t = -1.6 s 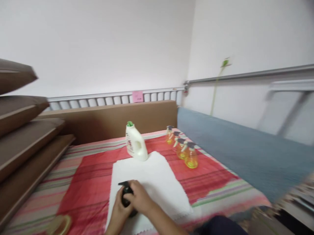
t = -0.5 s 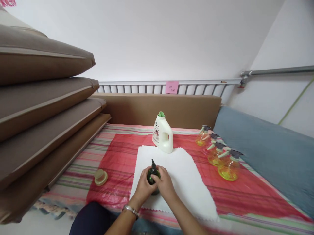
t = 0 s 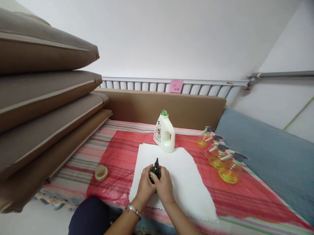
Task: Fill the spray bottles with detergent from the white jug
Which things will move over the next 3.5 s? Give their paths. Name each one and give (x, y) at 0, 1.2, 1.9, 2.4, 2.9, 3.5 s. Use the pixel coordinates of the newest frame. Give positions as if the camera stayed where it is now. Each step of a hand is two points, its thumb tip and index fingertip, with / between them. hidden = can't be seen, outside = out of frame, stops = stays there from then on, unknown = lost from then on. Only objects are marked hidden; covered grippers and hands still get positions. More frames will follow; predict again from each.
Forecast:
dark green pump bottle: (156, 176) (220, 187) (255, 189) (256, 192) stops
left hand: (157, 178)/(154, 165) (150, 191)/(149, 181) unknown
right hand: (153, 172)/(155, 168) (217, 174)/(216, 171) (250, 177)/(247, 176) (267, 195)/(264, 192) unknown

